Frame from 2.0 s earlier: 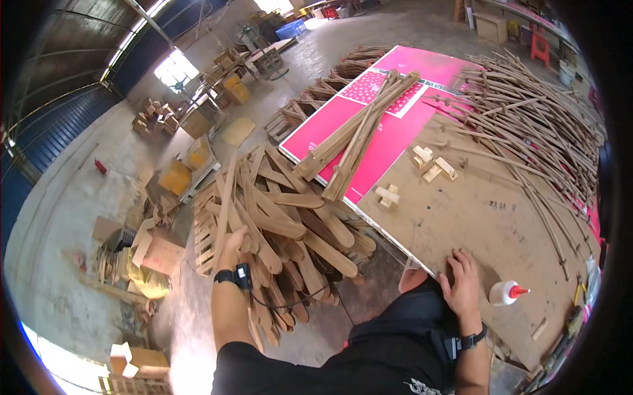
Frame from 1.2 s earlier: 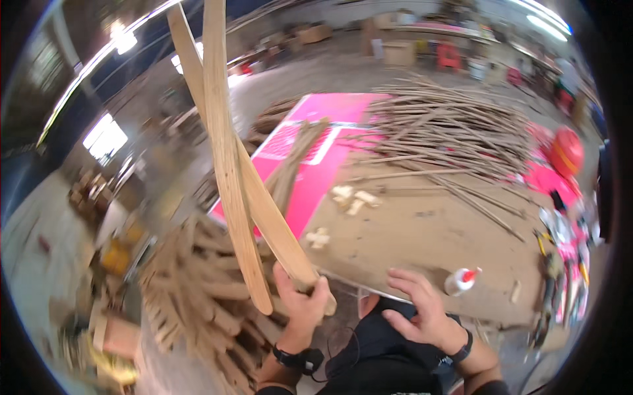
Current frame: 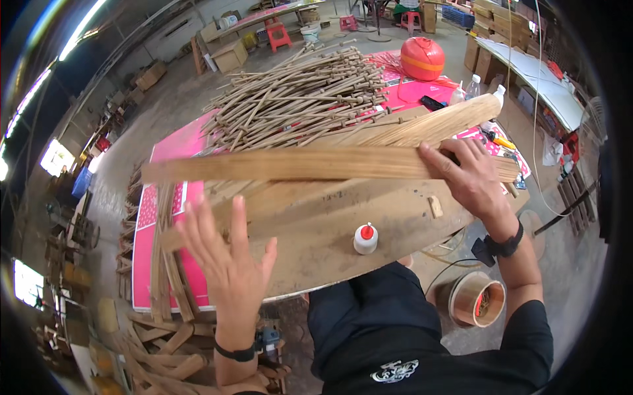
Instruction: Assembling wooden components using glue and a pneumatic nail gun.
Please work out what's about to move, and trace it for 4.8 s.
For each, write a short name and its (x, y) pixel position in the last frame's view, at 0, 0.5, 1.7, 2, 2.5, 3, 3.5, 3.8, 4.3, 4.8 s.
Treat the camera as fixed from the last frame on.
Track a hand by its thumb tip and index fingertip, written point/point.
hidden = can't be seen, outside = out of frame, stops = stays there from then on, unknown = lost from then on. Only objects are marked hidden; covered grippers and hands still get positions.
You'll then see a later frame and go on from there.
crossed pair of flat wooden slats: (331, 166) (334, 173) (341, 226) (333, 222) (342, 218) (349, 217) stops
white glue bottle with red nozzle: (366, 238) (366, 238) (368, 257) (367, 257) (384, 241) stops
thin wooden rod with small blocks: (333, 159) (333, 159) (333, 159) (333, 159) (333, 159) (333, 159) (333, 159) (332, 153) (313, 126) (330, 186)
left hand: (262, 240)/(236, 197) (269, 232)/(250, 183) (347, 251)/(329, 218) (337, 245)/(322, 215) (316, 240)/(305, 216) (276, 176)/(269, 166) (293, 176)/(287, 163) (287, 169)/(285, 160) (286, 148)/(289, 141) (317, 203)/(319, 195)
right hand: (444, 170)/(424, 145) (413, 237)/(419, 217) (364, 273)/(362, 248) (364, 271)/(363, 247) (378, 256)/(383, 232) stops

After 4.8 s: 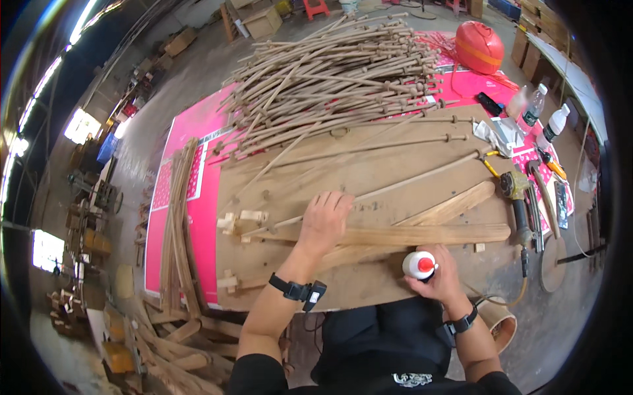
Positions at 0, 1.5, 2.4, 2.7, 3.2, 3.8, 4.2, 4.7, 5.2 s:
thin wooden rod with small blocks: (366, 196) (357, 227) (360, 219) (362, 222) (361, 223) (368, 222) (369, 226) (365, 230) (364, 232)
left hand: (348, 210)/(351, 201) outside (275, 263)/(271, 247) (275, 260)/(273, 247) (269, 258)/(271, 247) (351, 241)/(350, 226) (366, 239)/(367, 228) (350, 247)/(351, 237) (348, 247)/(350, 236)

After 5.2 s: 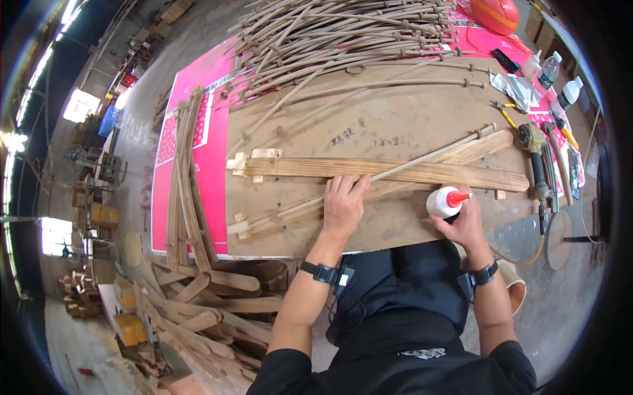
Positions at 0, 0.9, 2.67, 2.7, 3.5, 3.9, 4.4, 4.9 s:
white glue bottle with red nozzle: (445, 201) (435, 203) (514, 190) (514, 188) (513, 173) (512, 169) stops
thin wooden rod with small blocks: (379, 177) (395, 167) (396, 165) (396, 164) (398, 163) (398, 163) stops
right hand: (434, 217)/(445, 193) (424, 219)/(438, 189) (510, 206)/(529, 186) (510, 205)/(530, 185) (512, 187)/(527, 168) (512, 182)/(526, 164) (511, 178)/(524, 160) (514, 176)/(525, 157)

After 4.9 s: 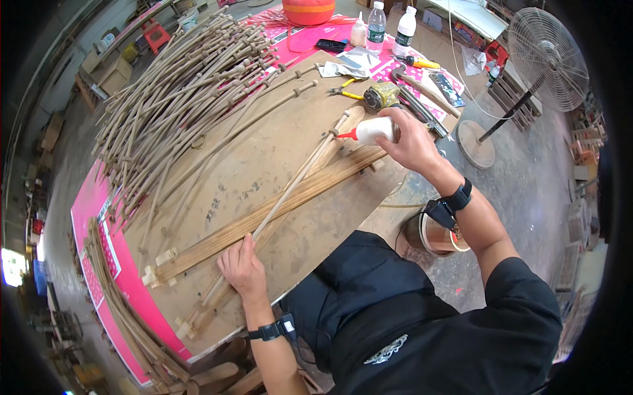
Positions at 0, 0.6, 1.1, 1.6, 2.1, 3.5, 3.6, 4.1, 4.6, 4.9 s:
white glue bottle with red nozzle: (373, 131) (372, 131) (400, 146) (382, 176) (350, 191) (315, 216) (304, 239) (231, 292) (219, 298) (222, 293)
thin wooden rod with small blocks: (280, 201) (280, 201) (279, 204) (277, 209) (276, 208) (268, 220) (269, 219) (253, 222) (239, 227) (247, 219)
left hand: (252, 244)/(248, 236) (253, 244)/(249, 236) (254, 244)/(250, 236) (254, 245)/(249, 236) (255, 243)/(251, 235) (258, 242)/(253, 231) (261, 241)/(255, 229) (267, 238)/(248, 223) (257, 240)/(233, 220) (262, 240)/(243, 217)
right hand: (380, 140)/(381, 117) (380, 139)/(381, 115) (411, 147)/(401, 138) (400, 193)/(383, 166) (356, 196)/(359, 168) (327, 209)/(322, 190) (317, 232)/(309, 211) (250, 294)/(231, 266) (234, 299)/(217, 277) (238, 295)/(221, 273)

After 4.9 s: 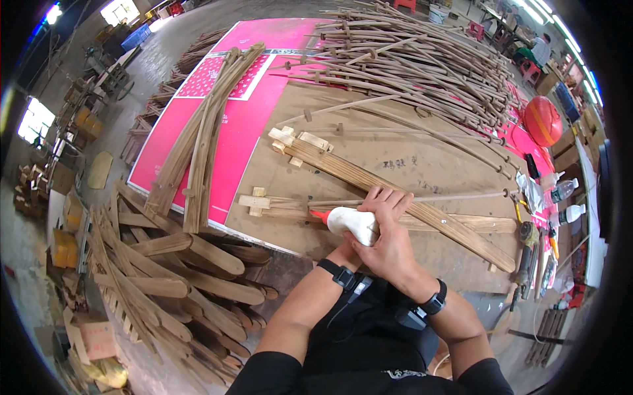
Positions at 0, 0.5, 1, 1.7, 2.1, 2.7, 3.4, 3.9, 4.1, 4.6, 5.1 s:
white glue bottle with red nozzle: (351, 224) (350, 223) (471, 240) (497, 274) (471, 274) (451, 268) (435, 255) stops
thin wooden rod with small blocks: (411, 199) (411, 201) (411, 209) (434, 216) (431, 218) (424, 218) stops
yellow pneumatic nail gun: (527, 246) (527, 246) (527, 246) (527, 246) (527, 246) (527, 246) (527, 246) (526, 246) (524, 242) (546, 237) (491, 230)
left hand: (403, 223)/(409, 195) (401, 220)/(406, 197) (398, 217)/(405, 206) (381, 216)/(389, 208) (378, 216)/(385, 209) (381, 218)/(388, 210) (381, 219)/(388, 210) (386, 221)/(391, 213) (388, 223)/(394, 214) (394, 224)/(399, 216) (396, 224)/(402, 217)
right hand: (349, 236)/(363, 209) (346, 236)/(362, 210) (477, 249)/(458, 228) (487, 287)/(484, 259) (456, 287)/(459, 264) (429, 275)/(450, 254) (408, 269)/(437, 242) (513, 255)/(531, 246) (516, 256)/(531, 247) (532, 244)/(536, 243) (479, 246)/(480, 227)

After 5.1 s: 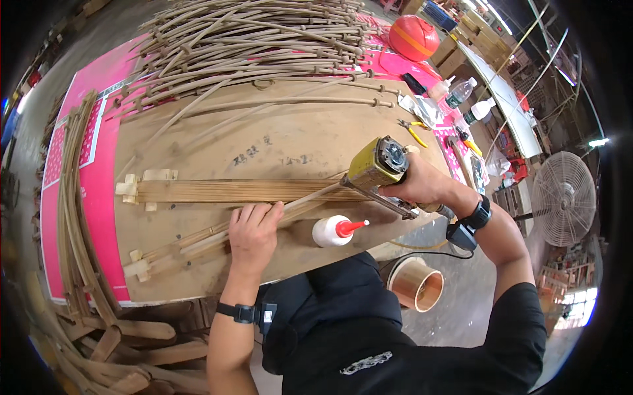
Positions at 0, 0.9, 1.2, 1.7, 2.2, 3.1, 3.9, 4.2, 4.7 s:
thin wooden rod with small blocks: (305, 199) (300, 201) (302, 200) (300, 199) (302, 198) (320, 194) stops
yellow pneumatic nail gun: (388, 172) (374, 174) (374, 177) (367, 175) (359, 176) (435, 155) (440, 160) stops
left hand: (279, 216)/(280, 206) (280, 216)/(281, 206) (281, 216)/(282, 206) (280, 215)/(280, 205) (281, 214)/(280, 205) outside outside (362, 377)/(375, 359) (240, 117)/(243, 103)
right hand: (382, 194)/(374, 173) (371, 197)/(363, 176) (369, 200)/(361, 178) (362, 199)/(356, 179) (358, 199)/(353, 181) (435, 175)/(440, 152) (326, 253)/(332, 212) (334, 252)/(336, 222) (332, 252)/(336, 220)

